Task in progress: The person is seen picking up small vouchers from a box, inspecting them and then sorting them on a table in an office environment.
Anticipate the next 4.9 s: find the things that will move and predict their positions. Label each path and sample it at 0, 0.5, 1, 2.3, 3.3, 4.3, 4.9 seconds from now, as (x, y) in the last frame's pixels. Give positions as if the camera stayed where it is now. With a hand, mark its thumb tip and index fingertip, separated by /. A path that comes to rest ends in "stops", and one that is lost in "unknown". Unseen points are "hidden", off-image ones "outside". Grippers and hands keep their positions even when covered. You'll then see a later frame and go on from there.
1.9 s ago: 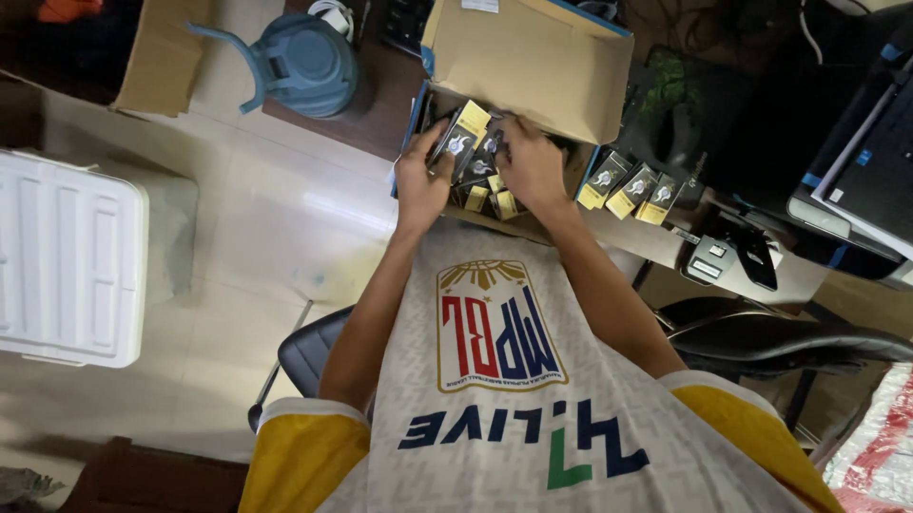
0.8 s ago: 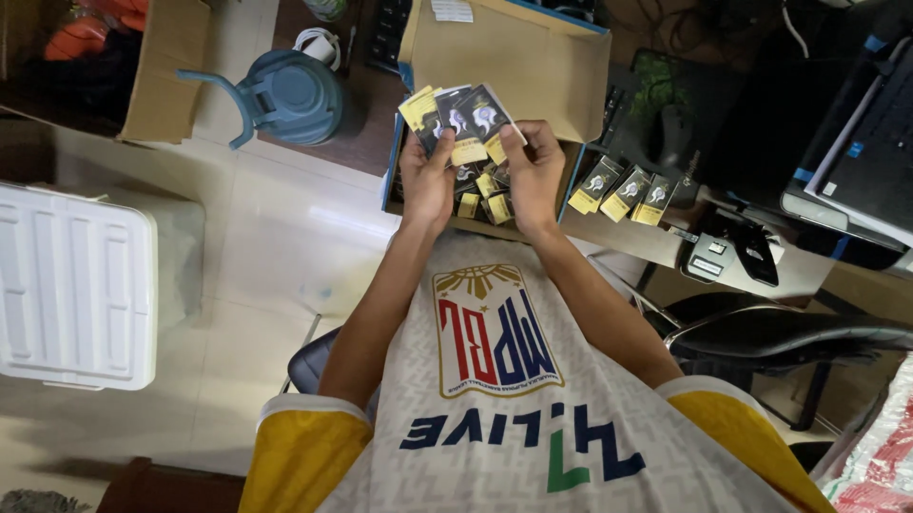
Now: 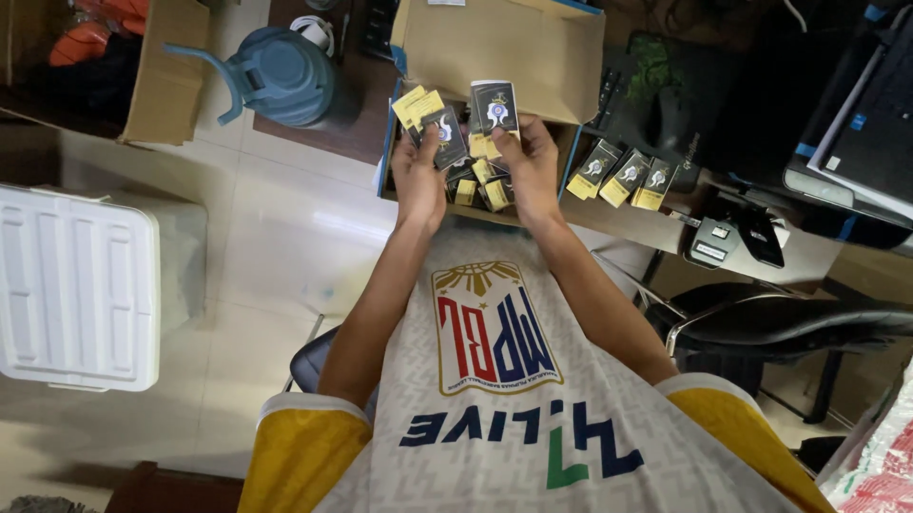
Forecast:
bunch of black-and-yellow vouchers: (462, 124) (459, 134) (465, 147) (459, 150) (464, 139) (474, 147) (482, 147)
left hand: (432, 129)/(434, 117) (460, 146)/(453, 133) (458, 170)/(445, 134) (446, 163)/(458, 144) (420, 141)/(448, 116) (450, 143)/(453, 109) (441, 136)/(455, 109)
right hand: (498, 130)/(498, 125) (486, 146)/(489, 134) (501, 136)/(505, 119) (473, 163)/(476, 159) (488, 150)/(486, 135) (482, 154)/(485, 145) (496, 151)/(500, 137)

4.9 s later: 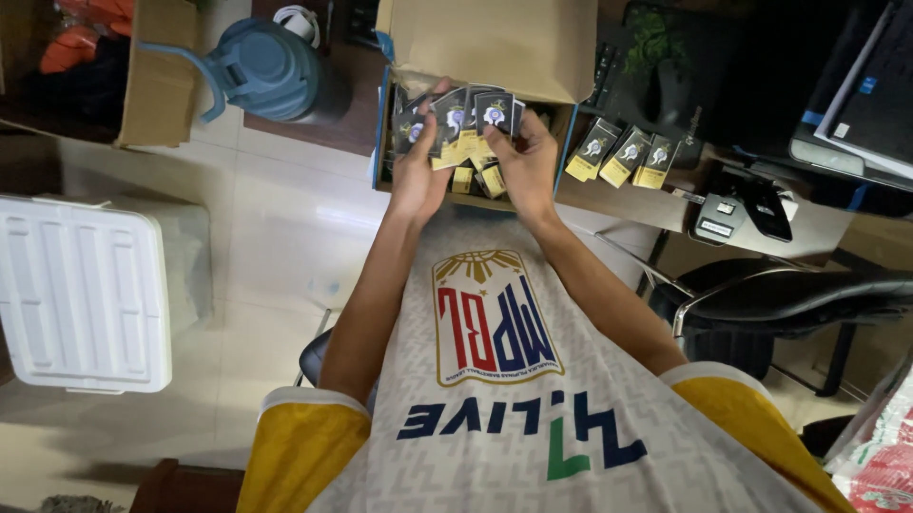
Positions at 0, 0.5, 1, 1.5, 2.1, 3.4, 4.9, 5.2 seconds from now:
bunch of black-and-yellow vouchers: (471, 123) (475, 131) (528, 148) (644, 141) (645, 110) (767, 115) stops
bunch of short black vouchers: (414, 131) (422, 132) (460, 148) (555, 151) (577, 133) (605, 150) (552, 159) (556, 154)
left hand: (429, 114)/(442, 85) (433, 123)/(447, 106) (467, 128)/(501, 103) (567, 138)/(592, 117) (598, 125)/(586, 108) (629, 157)/(627, 140) (525, 138)/(559, 122) (535, 131)/(556, 112)
right hand: (486, 127)/(490, 113) (481, 144)/(484, 130) (523, 153)/(521, 135) (609, 152)/(605, 136) (593, 142)/(627, 105) (642, 163)/(620, 123) (606, 118)/(609, 104) (597, 135)/(595, 117)

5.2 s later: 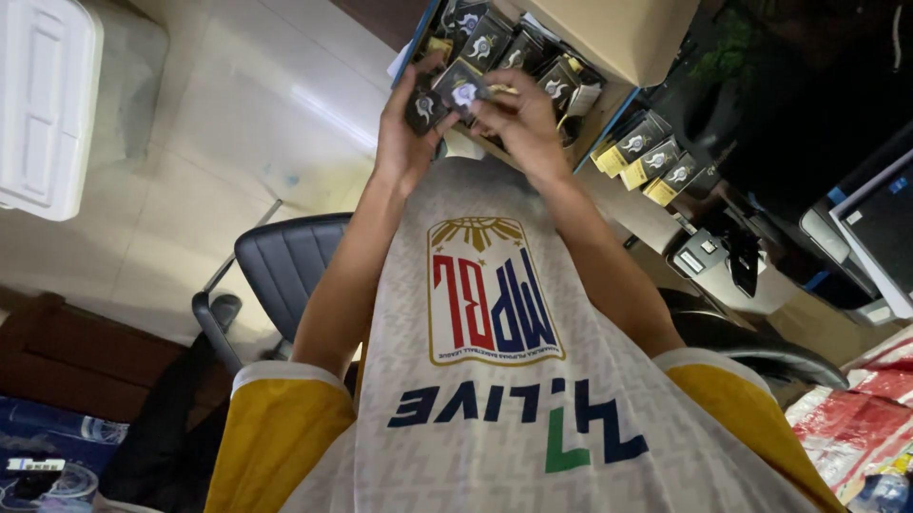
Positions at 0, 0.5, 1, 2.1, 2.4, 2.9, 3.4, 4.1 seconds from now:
bunch of short black vouchers: (424, 108) (404, 108) (383, 111) (388, 108) (385, 90) (413, 86) (434, 85) (449, 96)
left hand: (402, 70)/(436, 56) (386, 75)/(402, 51) (364, 75)/(379, 66) (375, 72)/(396, 66) (406, 74)/(414, 61) (440, 89)/(437, 76) (438, 86)/(435, 74) (459, 104)/(463, 72)
right hand: (476, 103)/(481, 80) (442, 98)/(450, 97) (435, 75)/(439, 48) (454, 74)/(460, 63) (477, 71)/(482, 63) (476, 97)/(487, 80) (493, 108)/(506, 99) (491, 107)/(493, 103)

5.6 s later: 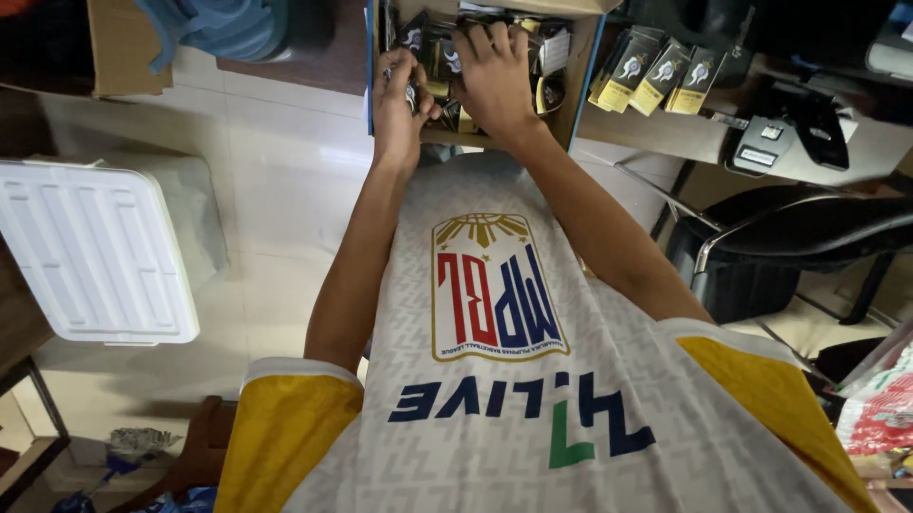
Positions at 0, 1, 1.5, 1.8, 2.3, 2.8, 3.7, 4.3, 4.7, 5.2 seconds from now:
bunch of short black vouchers: (411, 95) (456, 91) (467, 71) (471, 70) (465, 74) (470, 73) (465, 75) (476, 84) (473, 80) (468, 78)
left hand: (405, 58)/(412, 64) (438, 59)/(462, 52) (451, 52)/(464, 26) (439, 56)/(447, 21) (431, 54)/(449, 20) (460, 78)/(457, 32) (458, 80)/(449, 27) (460, 81)/(469, 56) (462, 86)/(466, 47) (468, 87)/(456, 39)
right hand: (460, 83)/(458, 30) (484, 112)/(451, 63) (496, 70)/(499, 34) (528, 49)/(539, 21) (515, 63)/(511, 52) (524, 62)/(526, 48) (513, 74)/(517, 60) (502, 74)/(508, 64) (512, 74)/(511, 58) (500, 82)/(506, 58)

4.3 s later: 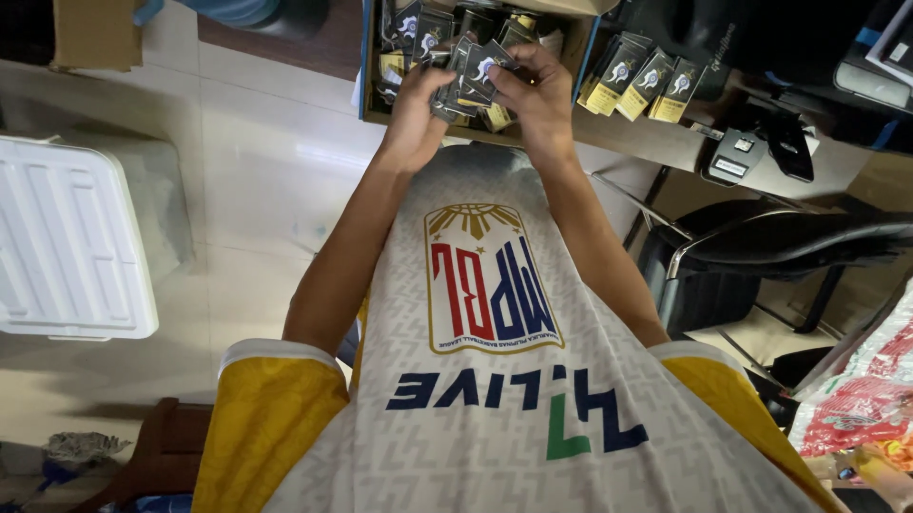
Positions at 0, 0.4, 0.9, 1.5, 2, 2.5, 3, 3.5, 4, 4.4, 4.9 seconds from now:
bunch of short black vouchers: (468, 77) (465, 72) (459, 70) (459, 59) (460, 58) (465, 68) (464, 71) (466, 70) (464, 79) (467, 73) (466, 83)
left hand: (452, 73)/(462, 49) (454, 77)/(460, 39) (459, 79)/(450, 30) (455, 66)/(440, 19) (454, 69)/(441, 22) (454, 68)/(450, 29) (453, 68)/(451, 31) (446, 63)/(446, 29) (453, 73)/(453, 36) (452, 72)/(449, 29) (444, 57)/(457, 37)
right hand: (494, 68)/(500, 59) (503, 70)/(503, 54) (492, 76)/(498, 53) (504, 63)/(503, 58) (522, 55)/(524, 54) (491, 68)/(502, 57) (489, 71)/(492, 60) (506, 65)/(511, 56) (477, 91)/(484, 76) (493, 73)/(498, 64) (476, 94)/(486, 65)

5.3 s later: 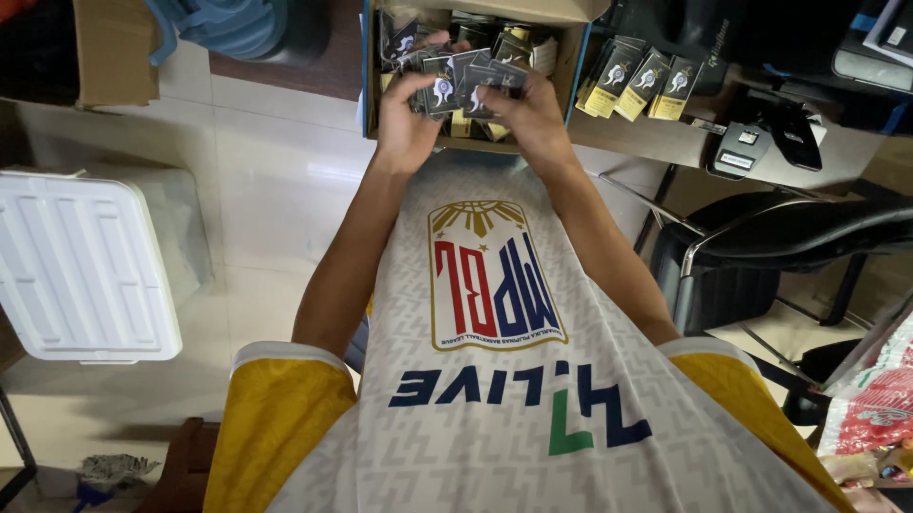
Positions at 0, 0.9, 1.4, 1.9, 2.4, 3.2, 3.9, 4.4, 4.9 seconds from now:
bunch of short black vouchers: (465, 84) (457, 86) (457, 85) (459, 82) (460, 84) (505, 68) (609, 84) (642, 87) (682, 96)
left hand: (433, 75)/(447, 37) (439, 71)/(442, 28) (426, 63)/(436, 29) (441, 68)/(442, 32) (433, 66)/(448, 39) (476, 49)/(494, 18) (605, 55)/(637, 40) (625, 58)/(654, 44) (685, 107)/(678, 85)
right hand: (480, 93)/(481, 81) (469, 98)/(472, 88) (474, 92)/(474, 77) (474, 90)/(482, 65) (467, 97)/(473, 80) (513, 81)/(522, 61) (605, 98)/(612, 76) (637, 94)/(649, 76) (686, 111)/(716, 54)

